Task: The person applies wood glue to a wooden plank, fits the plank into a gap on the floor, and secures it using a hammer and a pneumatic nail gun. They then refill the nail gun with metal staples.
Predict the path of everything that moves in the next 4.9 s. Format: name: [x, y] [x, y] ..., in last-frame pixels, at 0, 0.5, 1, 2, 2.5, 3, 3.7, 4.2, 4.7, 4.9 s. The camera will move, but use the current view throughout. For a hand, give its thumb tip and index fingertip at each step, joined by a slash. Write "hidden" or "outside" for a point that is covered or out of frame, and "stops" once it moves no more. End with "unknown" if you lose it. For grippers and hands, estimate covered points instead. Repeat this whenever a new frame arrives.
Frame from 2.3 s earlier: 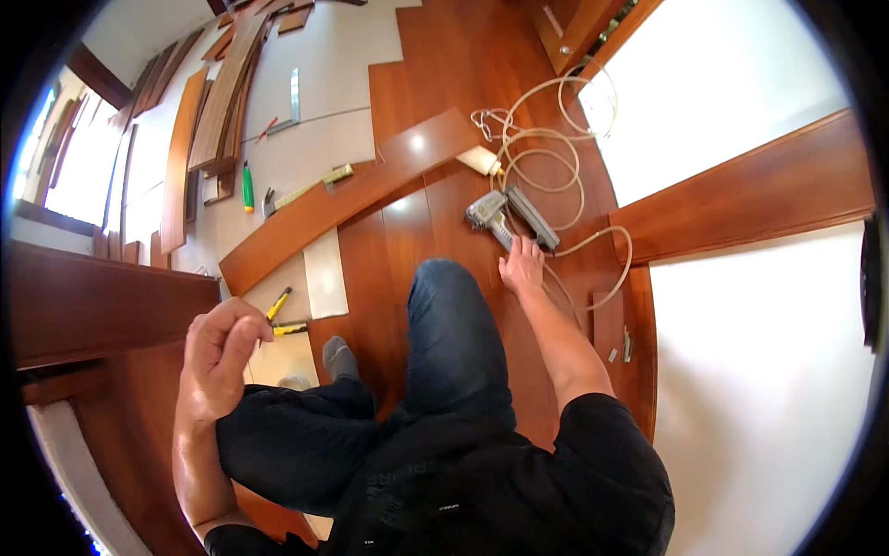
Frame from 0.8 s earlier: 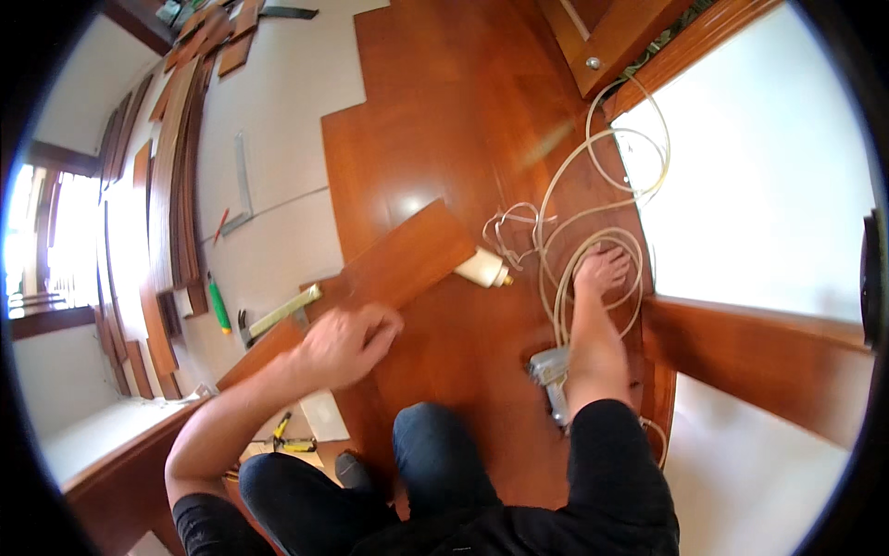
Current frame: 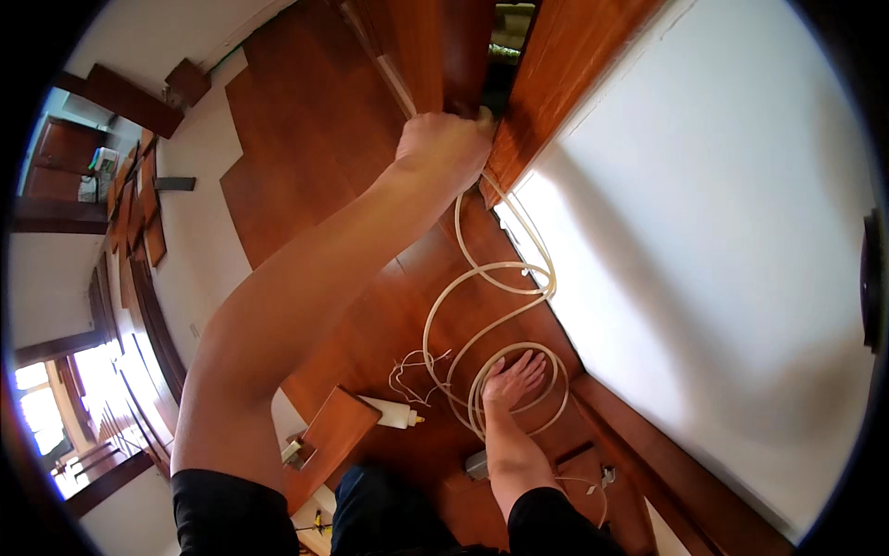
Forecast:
notched wooden floor plank: [308, 459] [308, 459] [308, 459] [308, 459] [308, 459] [308, 459] [322, 497] [402, 542] [403, 537] [401, 546]
brown wooden door: [431, 56] [290, 100] [179, 146] [201, 232] outside stops
left hand: [459, 151]/[476, 117] [362, 267]/[373, 259] [347, 4]/[364, 25] [154, 210]/[160, 197] [294, 506]/[311, 514] outside outside outside outside outside
right hand: [504, 358]/[531, 351] [500, 358]/[528, 351] [504, 360]/[531, 352] [515, 356]/[541, 349] [520, 325]/[542, 324] [396, 368]/[392, 348] [329, 453]/[346, 432] [403, 515]/[407, 500] [379, 554]/[384, 539] [384, 554]/[386, 543]

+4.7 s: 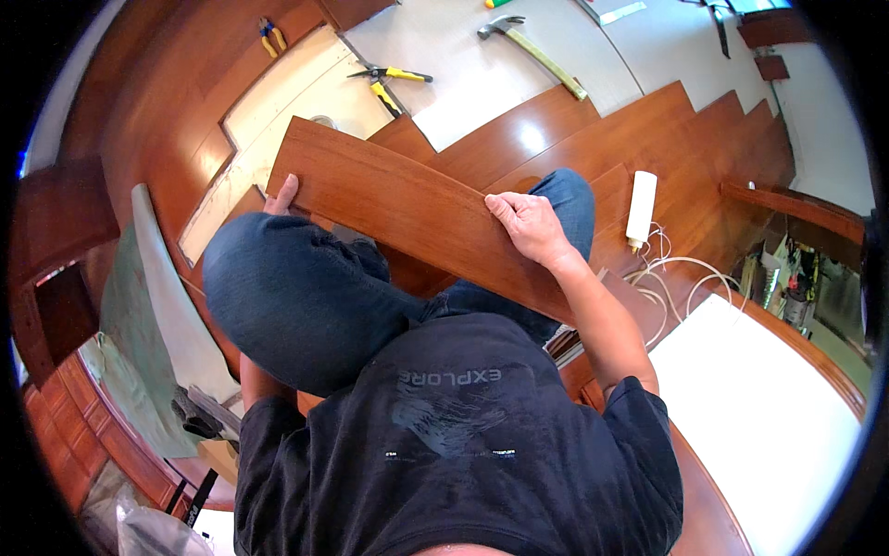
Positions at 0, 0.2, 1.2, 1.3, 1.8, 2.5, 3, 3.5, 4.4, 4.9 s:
notched wooden floor plank: [451, 225] [444, 226] [445, 223] [444, 223] [443, 223] [441, 242] [442, 224] [437, 206] [423, 212] [429, 229]
white glue bottle: [640, 208] [640, 208] [640, 208] [640, 208] [640, 208] [640, 208] [634, 195] [562, 17] [276, 80] [401, 106]
left hand: [287, 176]/[295, 171] [283, 182]/[292, 172] [284, 180]/[293, 171] [284, 181]/[293, 172] [282, 183]/[291, 172] [270, 195]/[286, 180] [286, 211]/[316, 190] [290, 192]/[317, 171] [284, 201]/[312, 172] [288, 205]/[308, 182]
right hand: [485, 203]/[494, 206] [491, 213]/[487, 209] [489, 214]/[483, 208] [492, 214]/[483, 210] [490, 207]/[487, 210] [557, 179]/[545, 168] [627, 199]/[630, 200] [553, 51]/[559, 12] [270, 119]/[280, 66] [364, 158]/[371, 106]

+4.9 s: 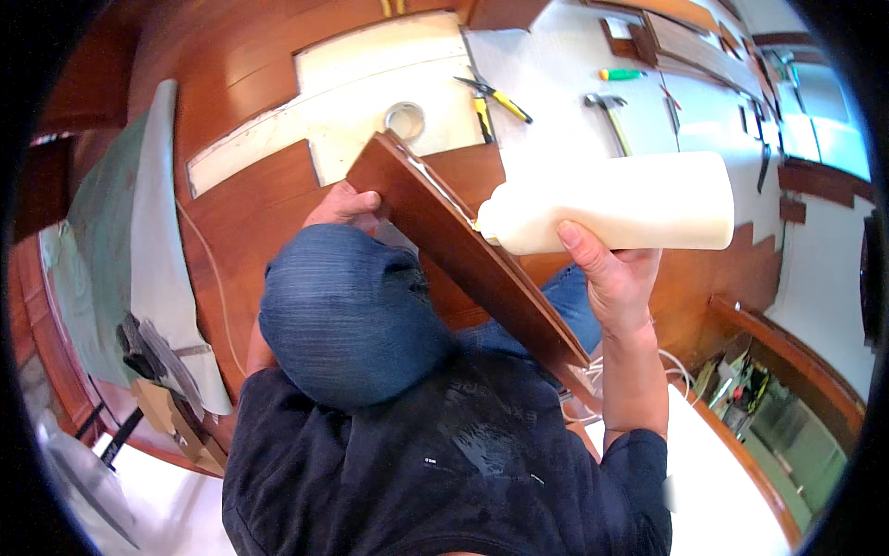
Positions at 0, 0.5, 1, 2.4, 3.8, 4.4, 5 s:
notched wooden floor plank: [479, 264] [463, 271] [457, 283] [339, 133] [368, 154] [425, 145] [830, 371]
white glue bottle: [608, 206] [648, 303] [656, 344] [348, 47] [348, 76] [502, 63] [502, 63]
left hand: [372, 194]/[390, 173] [348, 184]/[371, 165] [341, 181]/[364, 159] [350, 200]/[366, 190] [355, 200]/[368, 189] [362, 189]/[376, 174] [343, 170]/[354, 163]
right hand: [561, 233]/[584, 187] [619, 315]/[637, 287] [635, 354]/[650, 333] [327, 48]/[350, 44] [328, 76]/[344, 75] [522, 236]/[522, 230] [642, 330]/[659, 318]

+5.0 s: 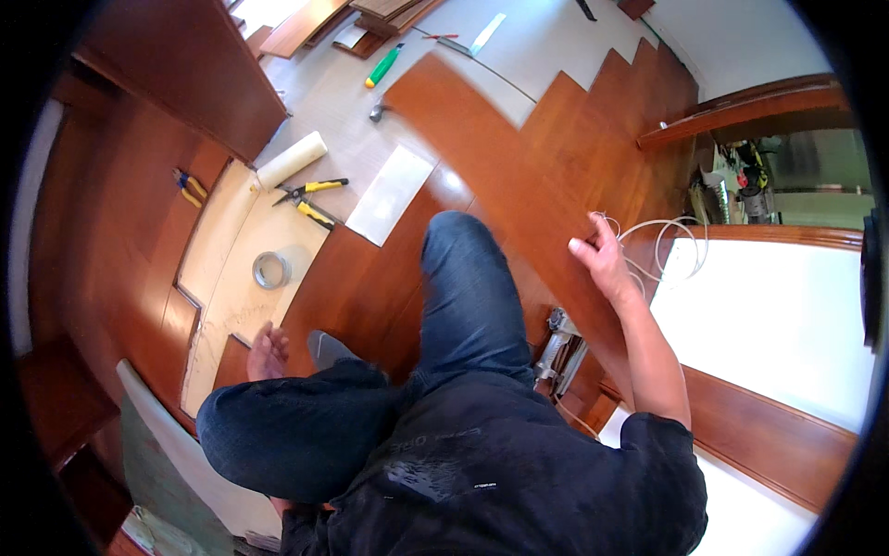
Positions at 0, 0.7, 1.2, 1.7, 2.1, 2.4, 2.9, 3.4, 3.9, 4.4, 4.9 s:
notched wooden floor plank: [535, 208] [563, 169] [537, 186] stops
silver pneumatic nail gun: [558, 352] [558, 352] [558, 352] [564, 337] [590, 222] [444, 259] [335, 255] [267, 417] [207, 399] [198, 304] [234, 275]
beige air hose: [656, 250] [656, 250] [656, 250] [656, 250] [587, 350] [617, 335] [525, 420] [465, 379] [416, 344] [284, 261] [373, 281]
left hand: [262, 337]/[268, 324] [316, 425]/[316, 419] [284, 413]/[283, 406] [219, 345]/[215, 331] [359, 433]/[325, 393] [467, 425]/[451, 383] [336, 438]/[366, 430] [273, 438]/[263, 402] outside [561, 456]/[559, 453] [540, 449]/[538, 444]
right hand: [572, 245]/[584, 216] [582, 149]/[581, 152] [577, 198]/[582, 195] [540, 346]/[555, 347] [616, 267]/[593, 246] [521, 264]/[480, 255] [414, 326]/[368, 286] [344, 468]/[328, 461] [235, 371]/[237, 356] [158, 303]/[168, 307] [190, 253]/[199, 256]

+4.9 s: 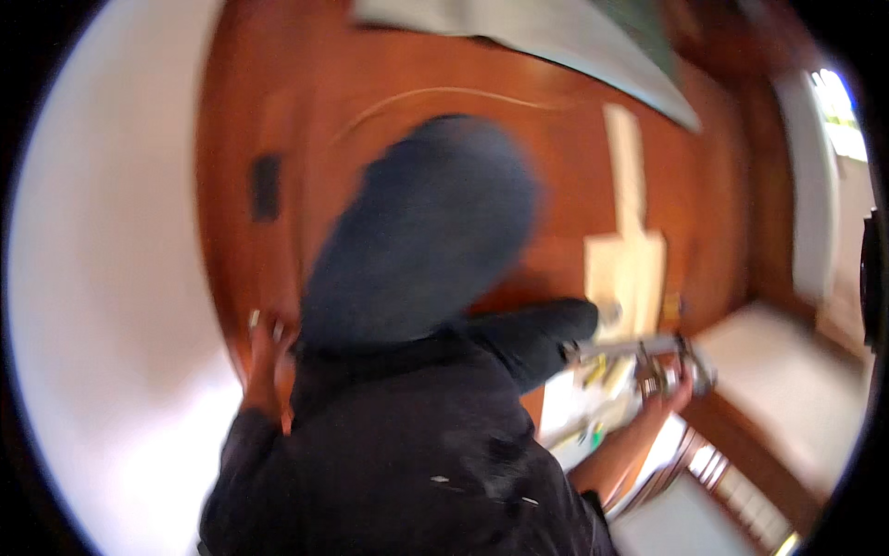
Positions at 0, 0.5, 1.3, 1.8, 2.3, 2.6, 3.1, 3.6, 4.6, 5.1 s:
silver pneumatic nail gun: [660, 368] [633, 392] [683, 323] [683, 298] [700, 293] [694, 287] [669, 298] [626, 303] [632, 304] [634, 299]
beige air hose: [565, 409] [502, 425] [490, 371] [505, 352] [513, 321] [527, 270] [533, 244] [556, 234] [604, 198] [680, 217]
left hand: [271, 315]/[276, 314] [282, 261]/[282, 260] [678, 266]/[664, 253] [680, 259]/[663, 240] [698, 243]/[669, 247] [681, 222]/[675, 221] [683, 251]/[673, 256] [673, 227]/[672, 222] [669, 286]/[667, 304] [678, 296]/[674, 302]
right hand: [685, 366]/[680, 365] [644, 396]/[642, 390] [677, 333]/[668, 333] [682, 310]/[679, 285] [686, 318]/[690, 299] [690, 305]/[692, 292] [668, 298]/[663, 295] [630, 292]/[624, 294] [638, 296]/[633, 294] [642, 299]/[634, 296]

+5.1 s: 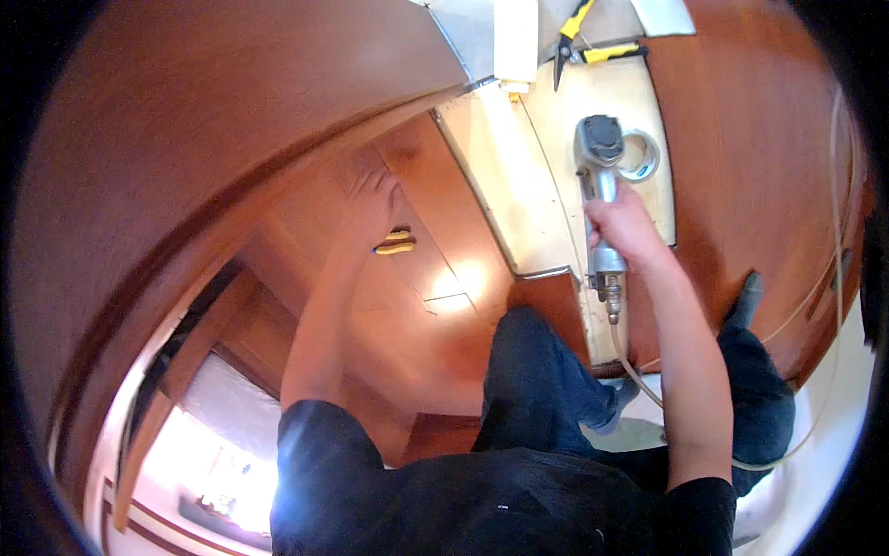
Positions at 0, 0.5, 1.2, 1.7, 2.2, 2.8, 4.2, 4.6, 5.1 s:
silver pneumatic nail gun: [600, 195] [476, 200] [453, 168] [451, 179] [476, 228] [490, 256] [520, 312] [530, 326] [521, 318]
beige air hose: [646, 391] [434, 343] [399, 310] [396, 317] [435, 346] [457, 366] [606, 366] [613, 375] [616, 371]
left hand: [394, 197]/[393, 181] [417, 166]/[417, 160] [414, 171]/[413, 166] [416, 174]/[414, 169] [416, 175]/[417, 170] [413, 170]/[416, 165] stops
right hand: [589, 204]/[592, 195] [470, 216]/[471, 206] [424, 177]/[437, 156] [422, 183]/[435, 174] [448, 231]/[460, 214] [466, 266]/[476, 247] [509, 323]/[516, 300] [509, 337]/[518, 318] [507, 329]/[515, 307]

